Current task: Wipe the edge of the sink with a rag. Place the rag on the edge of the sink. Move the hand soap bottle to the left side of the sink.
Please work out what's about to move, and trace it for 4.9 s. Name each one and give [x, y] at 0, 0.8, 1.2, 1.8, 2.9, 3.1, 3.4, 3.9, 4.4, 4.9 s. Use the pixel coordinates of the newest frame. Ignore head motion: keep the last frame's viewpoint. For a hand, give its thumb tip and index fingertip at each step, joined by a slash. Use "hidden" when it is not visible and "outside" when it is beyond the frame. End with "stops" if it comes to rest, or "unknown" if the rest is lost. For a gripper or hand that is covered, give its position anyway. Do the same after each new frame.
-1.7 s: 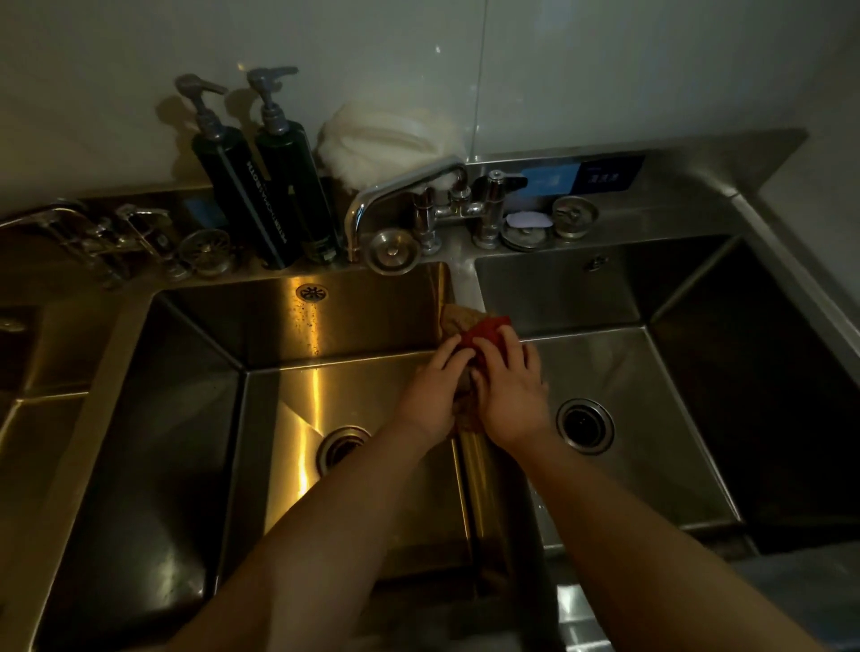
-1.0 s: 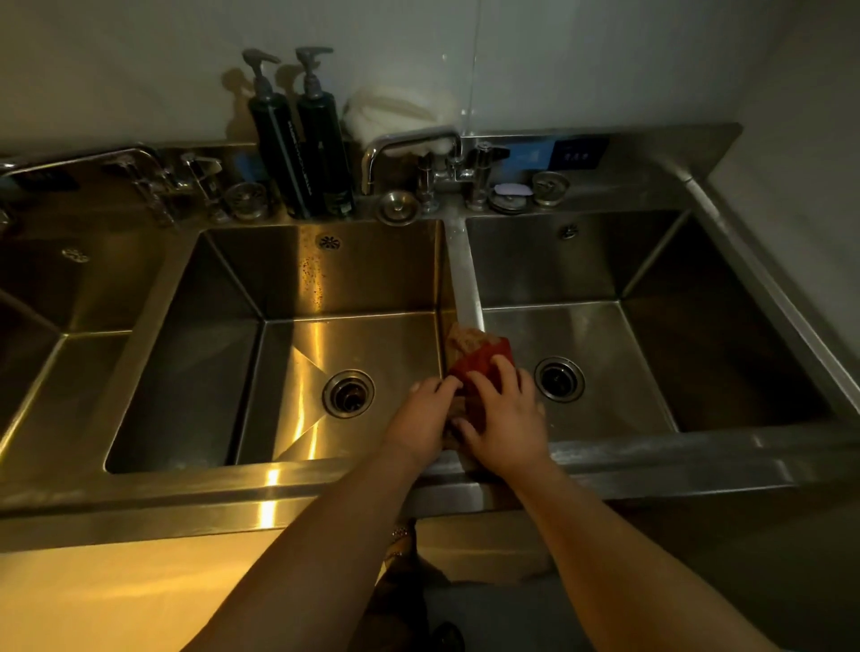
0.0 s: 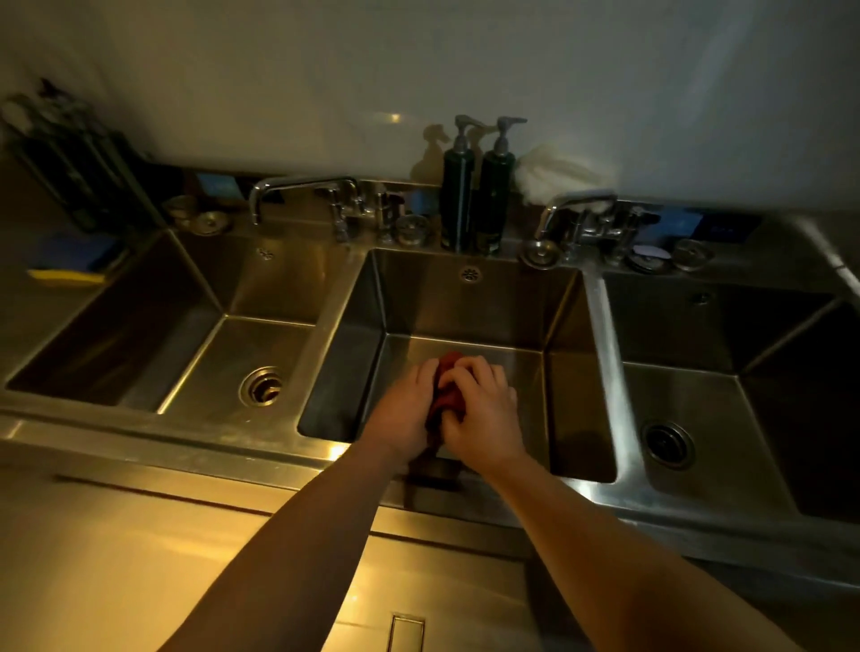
red and tan rag: [446, 390] [245, 348] [199, 328] [130, 300] [62, 355] [16, 349] stops
left hand: [448, 422]/[446, 359] [160, 355]/[163, 310] [109, 321]/[110, 279] [1, 278]/[13, 243] outside [4, 283]/[27, 260] [81, 268]/[98, 255] [242, 235]/[253, 220] [350, 217]/[358, 195] [428, 187]/[423, 167]
right hand: [442, 410]/[438, 381] [176, 363]/[171, 313] [125, 324]/[122, 287] [25, 280]/[28, 251] outside/[5, 284] [24, 293]/[59, 276] [111, 281]/[134, 270] [268, 244]/[279, 233] [398, 224]/[413, 218] [460, 204]/[480, 192]

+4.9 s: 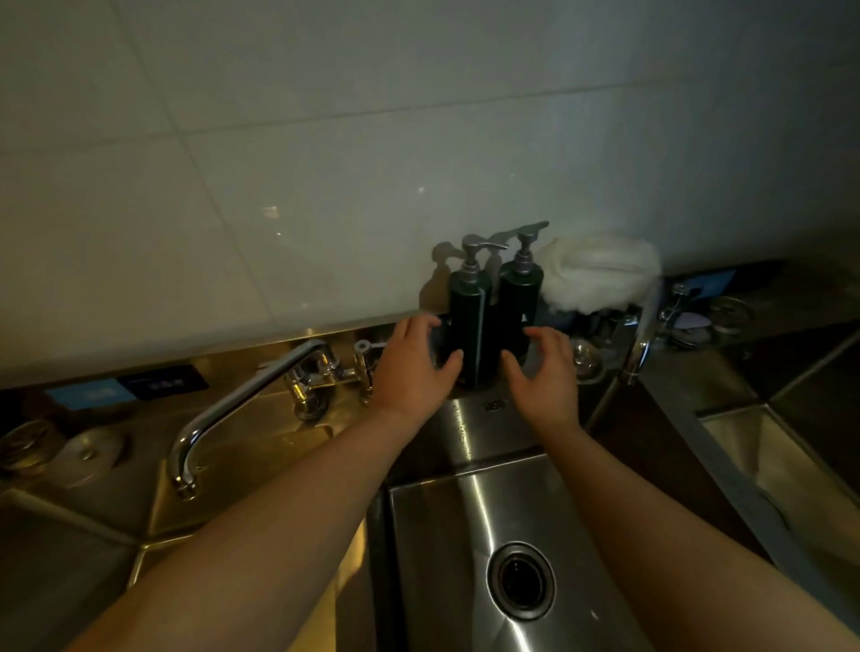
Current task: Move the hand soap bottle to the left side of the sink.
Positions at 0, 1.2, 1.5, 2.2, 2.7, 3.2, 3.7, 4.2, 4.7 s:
dark green pump soap bottle: [469, 320] [475, 315] [472, 347] [323, 474] [138, 566] outside outside outside outside
dark green pump soap bottle with white logo: [517, 307] [525, 301] [522, 340] [389, 463] [204, 542] [63, 590] outside outside outside
left hand: [460, 348]/[440, 318] [493, 332]/[462, 289] [488, 371]/[459, 319] [334, 527]/[292, 443] [146, 623]/[88, 544] outside outside outside outside
right hand: [505, 354]/[524, 329] [500, 320]/[537, 291] [494, 357]/[534, 328] [358, 495]/[407, 428] [163, 589]/[209, 502] [7, 651]/[76, 546] outside outside outside

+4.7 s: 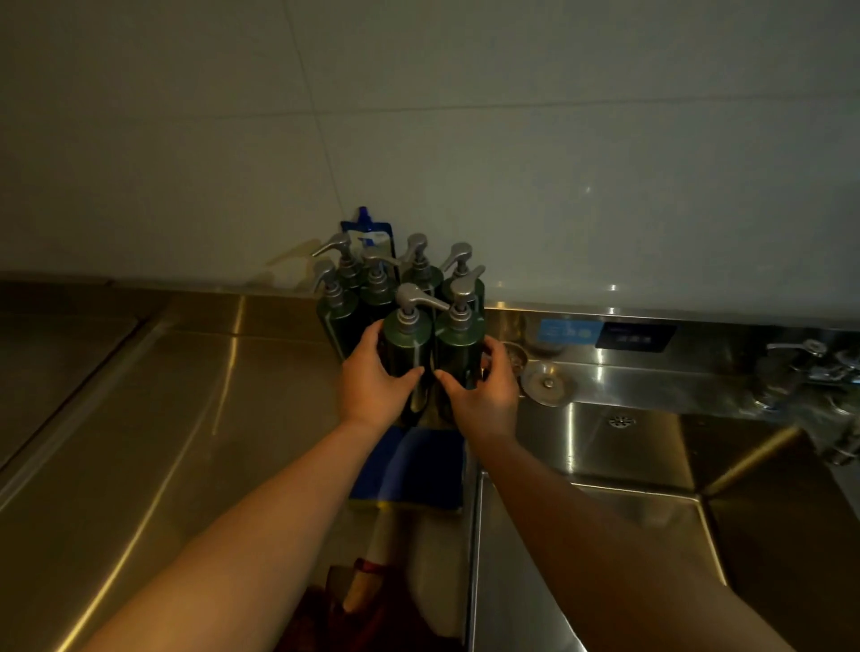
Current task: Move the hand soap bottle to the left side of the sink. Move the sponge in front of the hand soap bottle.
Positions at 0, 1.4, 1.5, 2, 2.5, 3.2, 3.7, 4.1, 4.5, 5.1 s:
dark green pump soap bottle: [406, 350] [387, 354] stops
dark green pump soap bottle with white logo: [458, 350] [441, 347] stops
left hand: [423, 367]/[396, 322] [510, 445]/[487, 403] [574, 477]/[558, 433] outside outside outside outside outside outside outside
right hand: [437, 373]/[472, 334] [547, 460]/[566, 432] [608, 487]/[622, 464] outside outside outside outside outside outside outside

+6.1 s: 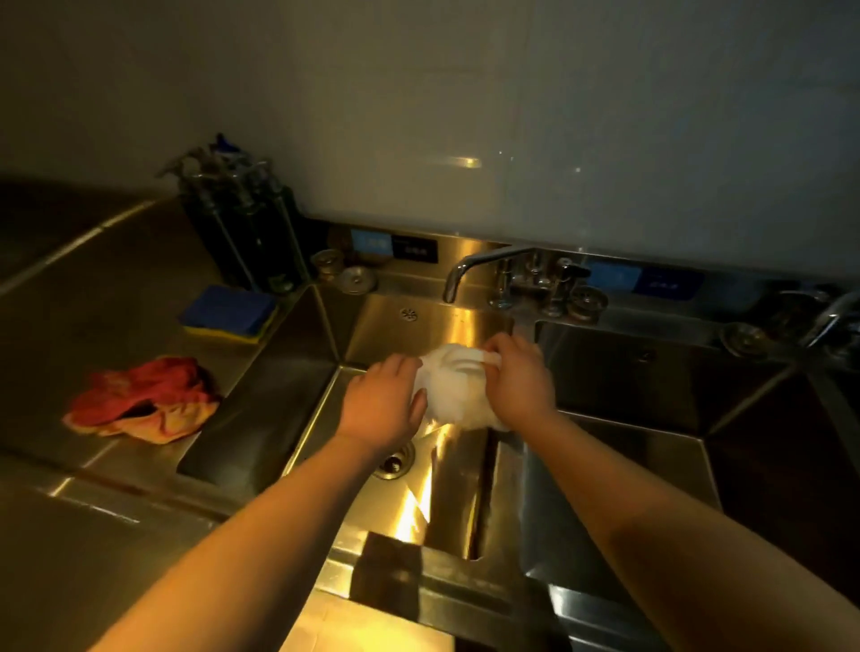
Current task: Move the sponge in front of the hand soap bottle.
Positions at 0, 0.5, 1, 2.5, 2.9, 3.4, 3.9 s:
fluffy white sponge: [457, 384] [397, 385] [360, 339] [216, 283] [226, 294] [232, 298] [243, 292]
left hand: [426, 389]/[421, 360] [364, 376]/[362, 351] [342, 322]/[334, 301] [188, 262]/[194, 242] [200, 285]/[204, 255] [208, 313]/[200, 262] [213, 306]/[211, 264]
right hand: [489, 360]/[485, 352] [418, 357]/[416, 346] [373, 318]/[371, 306] [210, 259]/[214, 250] [204, 280]/[224, 261] [209, 319]/[236, 264] [230, 312]/[242, 253]

